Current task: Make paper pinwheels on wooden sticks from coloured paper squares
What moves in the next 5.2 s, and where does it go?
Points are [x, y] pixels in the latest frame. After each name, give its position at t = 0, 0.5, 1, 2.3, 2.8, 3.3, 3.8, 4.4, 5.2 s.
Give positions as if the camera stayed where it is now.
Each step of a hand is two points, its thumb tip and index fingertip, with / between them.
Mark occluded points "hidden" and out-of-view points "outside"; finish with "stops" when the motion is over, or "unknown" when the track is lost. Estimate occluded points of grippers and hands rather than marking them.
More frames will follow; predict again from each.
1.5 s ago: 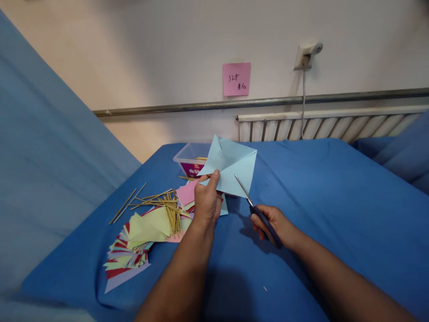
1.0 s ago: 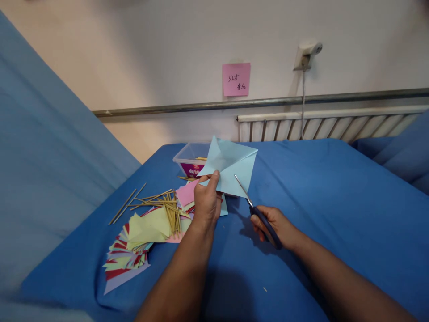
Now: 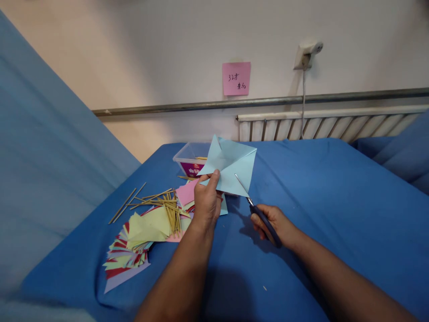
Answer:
light blue paper square (pinwheel): [229, 166] [229, 166] [229, 166] [204, 160] [235, 172] [256, 187] [261, 184] [246, 185] [248, 186]
dark-handled scissors: [258, 214] [259, 214] [258, 213] [247, 219] [248, 228] stops
left hand: [220, 171]/[217, 175] [221, 171]/[217, 175] [221, 171]/[218, 174] [194, 167]/[191, 172] [224, 175]/[220, 176] [245, 184]/[242, 186] [256, 190]/[254, 183] [241, 184]/[235, 180] [249, 187]/[245, 181]
right hand: [248, 217]/[255, 224] [248, 216]/[255, 225] [248, 216]/[254, 224] [256, 226]/[255, 223] [250, 214]/[245, 213] [265, 192]/[261, 185] [271, 188]/[268, 181] [281, 190]/[289, 175] [263, 203]/[263, 204]

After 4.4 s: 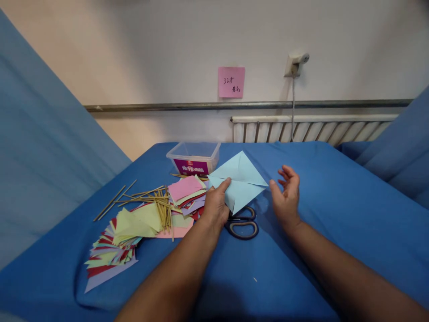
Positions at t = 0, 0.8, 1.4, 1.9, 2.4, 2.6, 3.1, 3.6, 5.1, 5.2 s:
light blue paper square (pinwheel): [239, 181] [240, 182] [244, 186] [245, 186] [247, 183] stops
left hand: [233, 179]/[228, 176] [241, 181]/[238, 177] [248, 186]/[244, 182] [252, 189]/[248, 180] [253, 189]/[251, 183] [255, 189]/[253, 186] [253, 188]/[249, 185] stops
right hand: [271, 185]/[279, 171] [254, 197]/[254, 199] [257, 196]/[258, 200] [258, 195]/[259, 200] [261, 191]/[261, 195] [262, 190]/[261, 193] [257, 194]/[257, 198] stops

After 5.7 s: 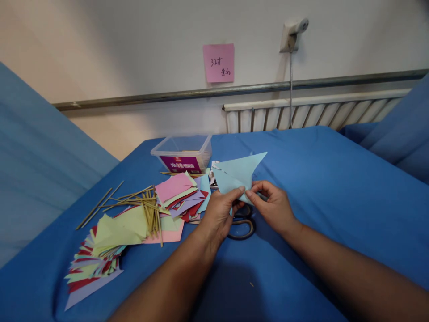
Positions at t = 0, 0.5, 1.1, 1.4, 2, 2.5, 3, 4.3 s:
light blue paper square (pinwheel): [239, 177] [248, 193] [250, 202] [249, 195] [248, 188] [248, 189] [249, 191] [242, 187]
left hand: [245, 187]/[242, 184] [248, 199]/[247, 194] [249, 209]/[246, 208] [247, 195]/[243, 187] [250, 195]/[249, 191] [250, 193]/[248, 191] [252, 193]/[248, 190] [243, 187]/[239, 185]
right hand: [248, 191]/[252, 193] [261, 181]/[267, 158] [252, 205]/[249, 188] [251, 195]/[252, 182] [251, 190]/[255, 178] [250, 191]/[254, 179] [254, 186]/[253, 178] [253, 193]/[264, 168]

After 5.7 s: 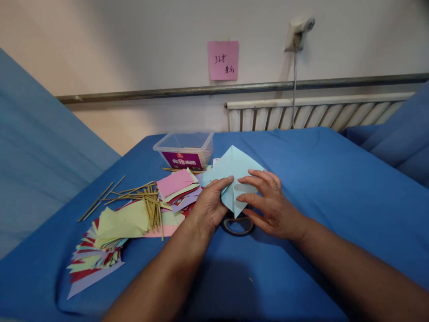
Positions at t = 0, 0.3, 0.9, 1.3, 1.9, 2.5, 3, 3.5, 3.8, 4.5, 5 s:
left hand: [236, 178]/[233, 175] [243, 182]/[240, 179] [247, 184]/[245, 184] [248, 184]/[246, 185] [251, 187]/[245, 191] [252, 187]/[247, 191] [252, 188]/[248, 192] [254, 190]/[244, 197] stops
right hand: [251, 208]/[241, 202] [251, 198]/[251, 199] [255, 190]/[257, 194] stops

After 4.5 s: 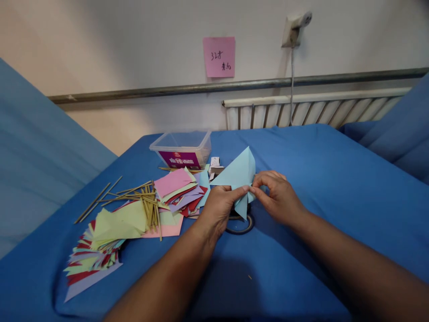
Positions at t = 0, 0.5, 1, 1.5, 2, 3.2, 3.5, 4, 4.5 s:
light blue paper square (pinwheel): [240, 179] [240, 179] [240, 180] [240, 179] [240, 181] [239, 181] [241, 180] [252, 192] [254, 187]
left hand: [251, 187]/[242, 195] [251, 188]/[242, 196] [253, 189]/[245, 195] [251, 188]/[243, 195] [251, 188]/[247, 194] [251, 188]/[245, 195] [245, 185]/[243, 191] [251, 198]/[239, 205] [250, 188]/[244, 196]
right hand: [252, 188]/[255, 193] [253, 188]/[256, 193] [253, 189]/[255, 193] [251, 188]/[255, 193] [251, 189]/[255, 194] [251, 189]/[256, 193] [255, 181]/[261, 167] [251, 195]/[247, 181] [252, 188]/[248, 178]

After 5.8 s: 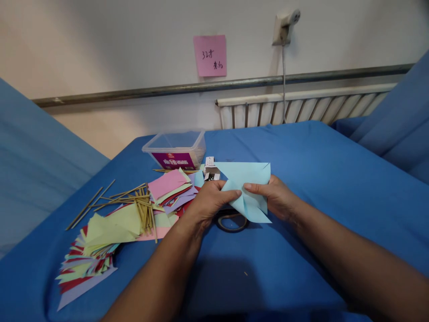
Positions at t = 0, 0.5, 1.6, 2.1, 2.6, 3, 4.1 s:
light blue paper square (pinwheel): [247, 187] [245, 188] [245, 187] [255, 175] [247, 181] [247, 182] [227, 176]
left hand: [244, 193]/[239, 195] [245, 194]/[240, 195] [245, 192]/[239, 193] [248, 184]/[247, 184] [245, 185]/[244, 182] [245, 186]/[243, 183] [226, 177]/[223, 175]
right hand: [246, 188]/[239, 177] [245, 194]/[239, 179] [243, 189]/[241, 177] [253, 175]/[254, 164] [246, 183]/[249, 171] [246, 184]/[249, 169] [238, 201]/[231, 198]

